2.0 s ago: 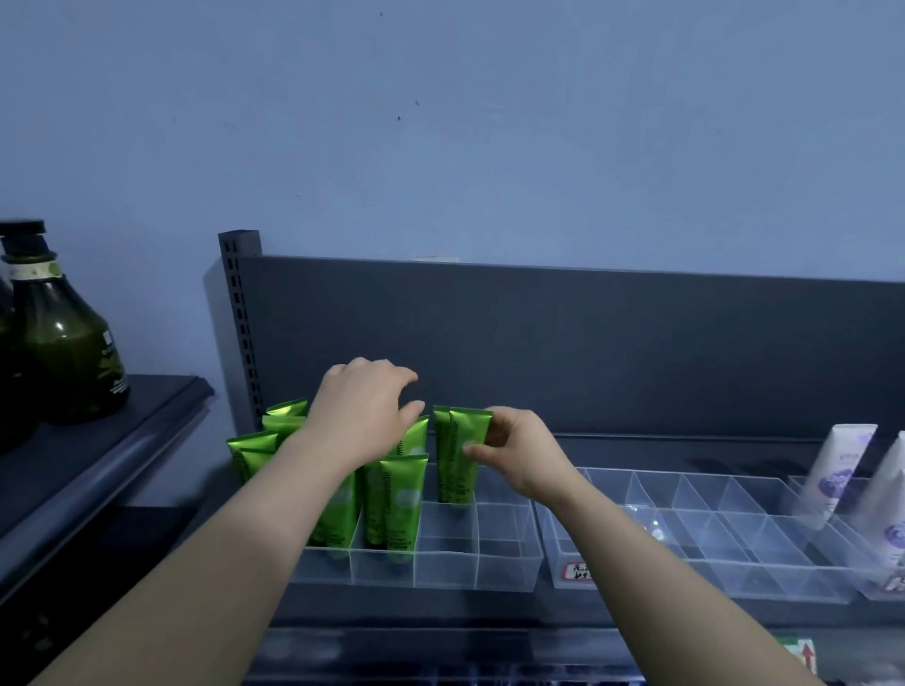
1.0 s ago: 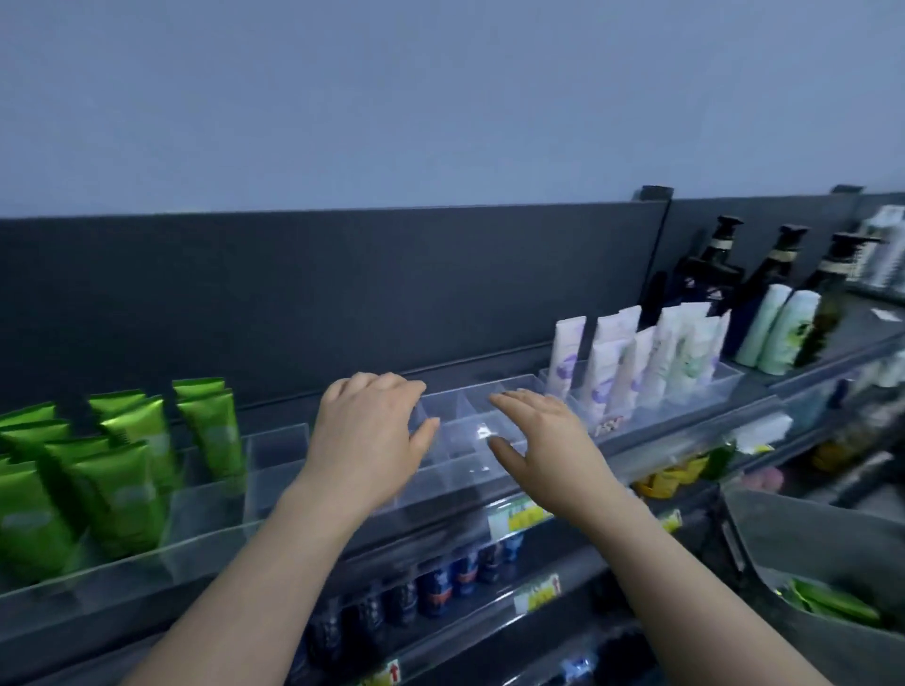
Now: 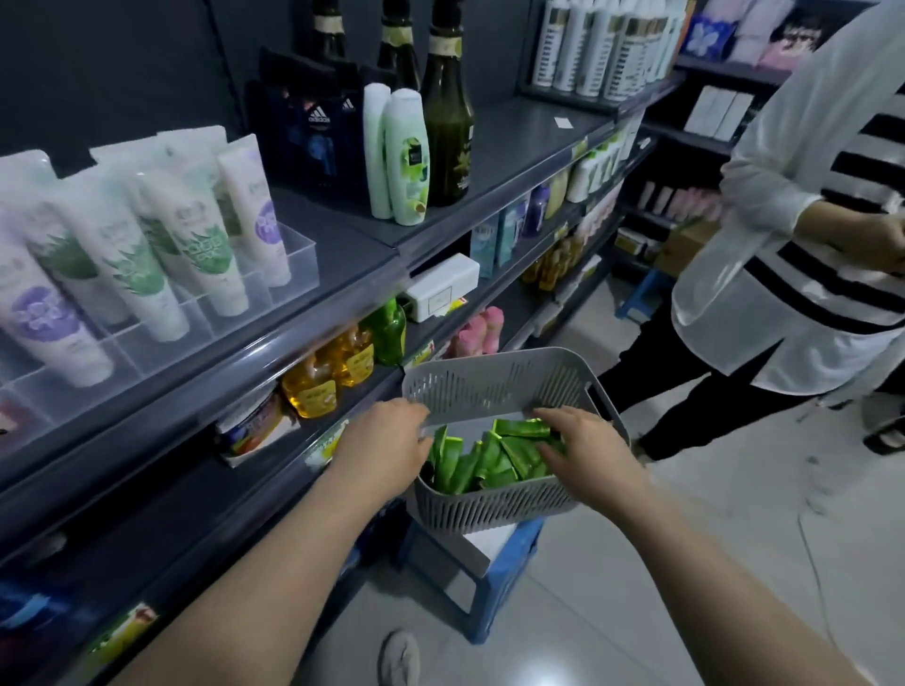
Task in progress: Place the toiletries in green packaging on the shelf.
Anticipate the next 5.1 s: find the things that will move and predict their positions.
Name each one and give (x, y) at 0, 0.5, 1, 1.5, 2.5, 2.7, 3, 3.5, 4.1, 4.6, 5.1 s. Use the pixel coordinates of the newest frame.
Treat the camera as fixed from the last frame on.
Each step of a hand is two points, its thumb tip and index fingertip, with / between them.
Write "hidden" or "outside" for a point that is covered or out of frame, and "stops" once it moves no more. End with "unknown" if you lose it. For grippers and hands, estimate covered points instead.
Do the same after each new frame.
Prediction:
green tube with black cap: hidden hidden (456, 438) (466, 430) (428, 391) (391, 386) (257, 434) hidden hidden hidden hidden
green tube with black cap: (522, 427) (522, 427) (522, 427) (515, 422) (482, 376) (452, 361) (350, 374) outside hidden hidden hidden
left hand: (433, 431)/(428, 417) (468, 415)/(460, 412) (472, 461)/(467, 461) (476, 438)/(469, 431) (452, 382)/(431, 372) (411, 368)/(394, 370) (273, 402)/(256, 415) unknown
right hand: (534, 443)/(532, 409) (532, 418)/(530, 400) (534, 424)/(529, 410) (528, 428)/(520, 423) (478, 380)/(479, 374) (443, 360)/(447, 360) (330, 371)/(340, 372) unknown

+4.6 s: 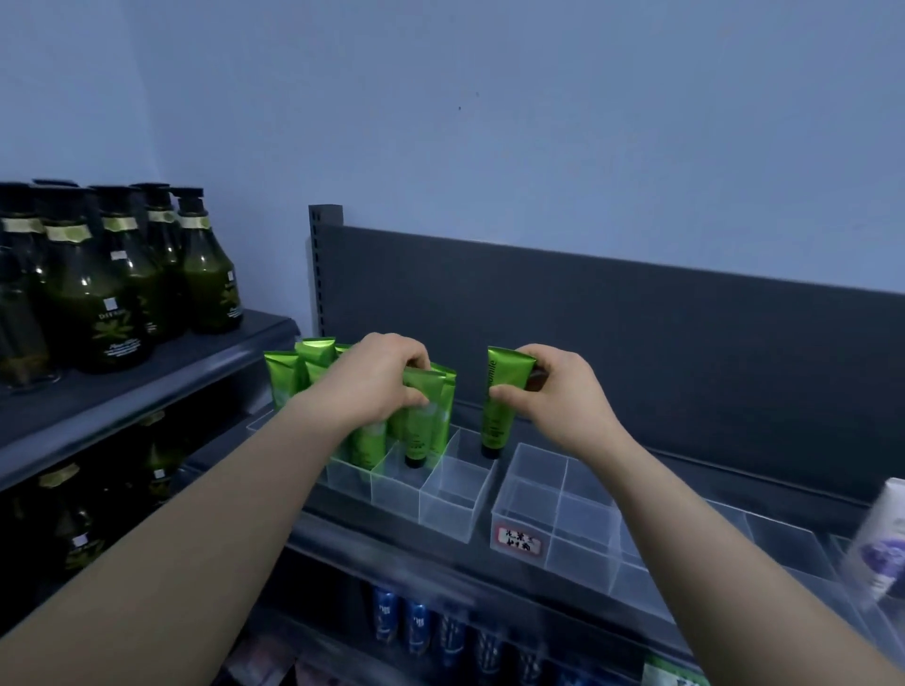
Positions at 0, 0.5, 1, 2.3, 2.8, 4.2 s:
green tube with black cap: (419, 414) (408, 432) (392, 427) hidden hidden hidden
green tube with black cap: (502, 399) (468, 411) (418, 437) hidden hidden hidden
left hand: (431, 401)/(428, 374) (419, 413)/(425, 378) (387, 363)/(398, 347) outside outside outside
right hand: (493, 390)/(501, 376) (462, 395)/(467, 388) (410, 421)/(420, 401) outside unknown

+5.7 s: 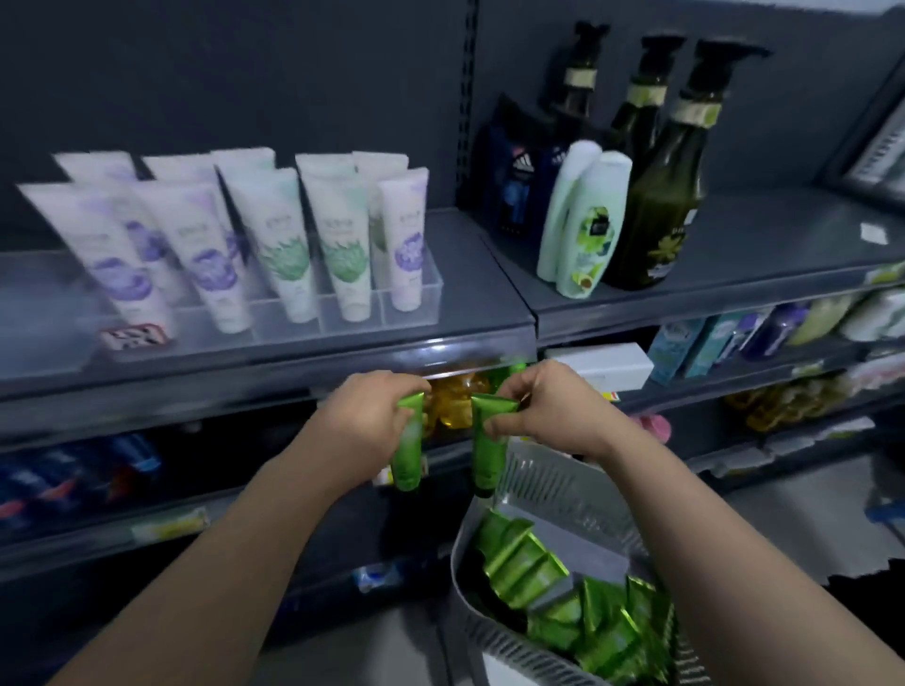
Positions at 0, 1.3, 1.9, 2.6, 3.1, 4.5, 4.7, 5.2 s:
green tube with black cap: (409, 443) outside outside outside stops
green tube with black cap: (489, 443) outside outside outside outside hidden hidden hidden
left hand: (407, 408)/(426, 384) outside outside outside outside (206, 507)/(245, 468) (363, 553)/(377, 520) (515, 507)/(514, 490)
right hand: (484, 430)/(502, 427) outside outside outside outside (322, 603)/(378, 522) (486, 654)/(528, 581) (599, 588)/(619, 557)

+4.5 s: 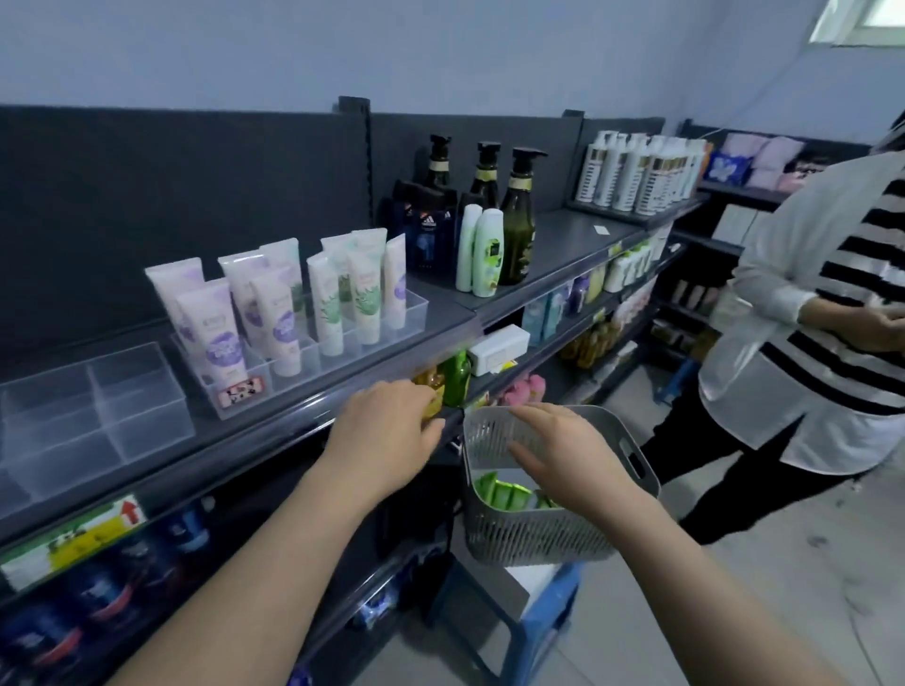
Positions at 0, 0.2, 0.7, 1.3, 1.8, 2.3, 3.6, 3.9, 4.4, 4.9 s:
green tube with black cap: hidden hidden (493, 494) (493, 494) (493, 494) (503, 468) (481, 380) (393, 437) hidden hidden
green tube with black cap: hidden hidden hidden (560, 496) (560, 496) (552, 498) (502, 386) (418, 407) outside outside
left hand: (444, 413)/(434, 403) (495, 432)/(484, 425) (512, 432)/(505, 426) (497, 461)/(502, 458) (489, 473)/(496, 477) (499, 459)/(500, 454) (440, 379)/(441, 370) (324, 421)/(333, 407) outside outside
right hand: (508, 437)/(507, 402) (566, 451)/(563, 420) (575, 448)/(575, 432) (572, 468)/(568, 457) (570, 480)/(561, 475) (549, 499)/(544, 484) (491, 373)/(463, 370) (402, 381)/(369, 378) outside outside

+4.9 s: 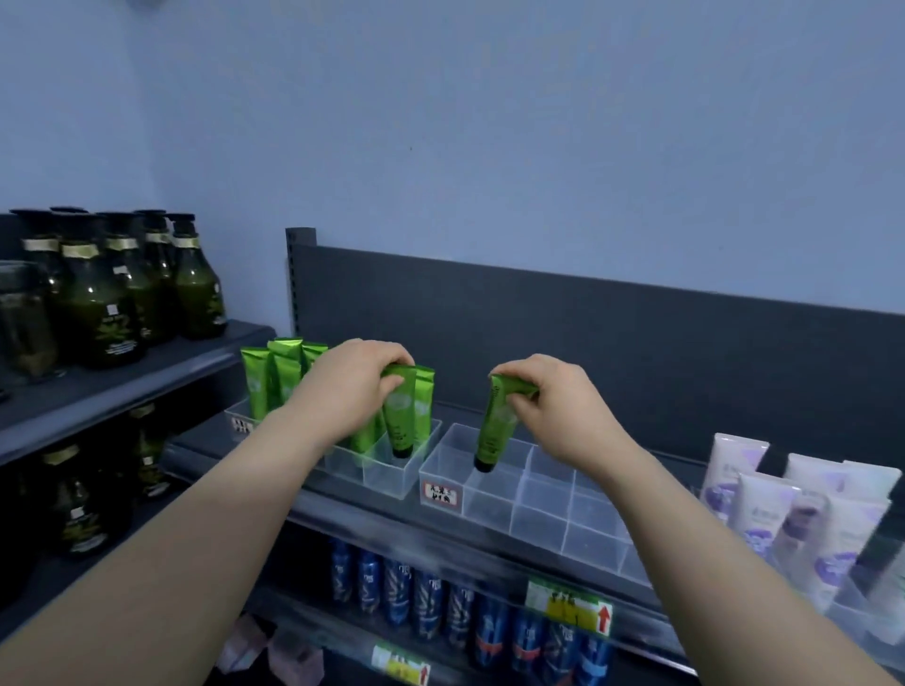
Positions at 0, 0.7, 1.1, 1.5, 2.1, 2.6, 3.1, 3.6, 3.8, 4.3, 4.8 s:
green tube with black cap: (400, 410) (346, 384) (242, 341) (242, 341) (242, 341) hidden hidden hidden hidden hidden hidden
green tube with black cap: (496, 421) (419, 387) (374, 399) (374, 417) (337, 399) hidden hidden hidden hidden hidden hidden
left hand: (402, 376)/(410, 363) (407, 392)/(422, 379) (388, 362)/(403, 351) (364, 364)/(378, 348) (434, 407)/(452, 383) (777, 659)/(792, 614) outside outside outside outside outside
right hand: (523, 394)/(488, 376) (453, 372)/(432, 355) (413, 388)/(397, 374) (405, 410)/(397, 397) (461, 443)/(487, 416) outside outside outside outside outside outside

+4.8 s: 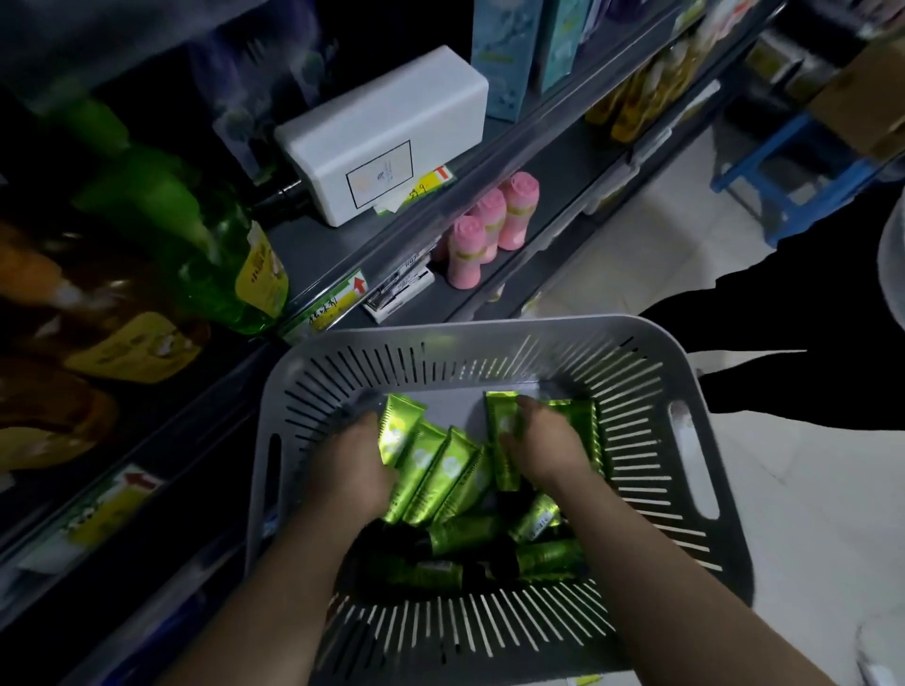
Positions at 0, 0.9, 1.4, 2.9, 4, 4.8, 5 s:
green tube with black cap: (396, 430) outside hidden hidden hidden hidden hidden
green tube with black cap: (503, 436) (376, 448) hidden hidden hidden hidden hidden
left hand: (389, 463)/(382, 426) (223, 531)/(167, 497) unknown
right hand: (503, 433)/(517, 401) (336, 434)/(337, 415) unknown

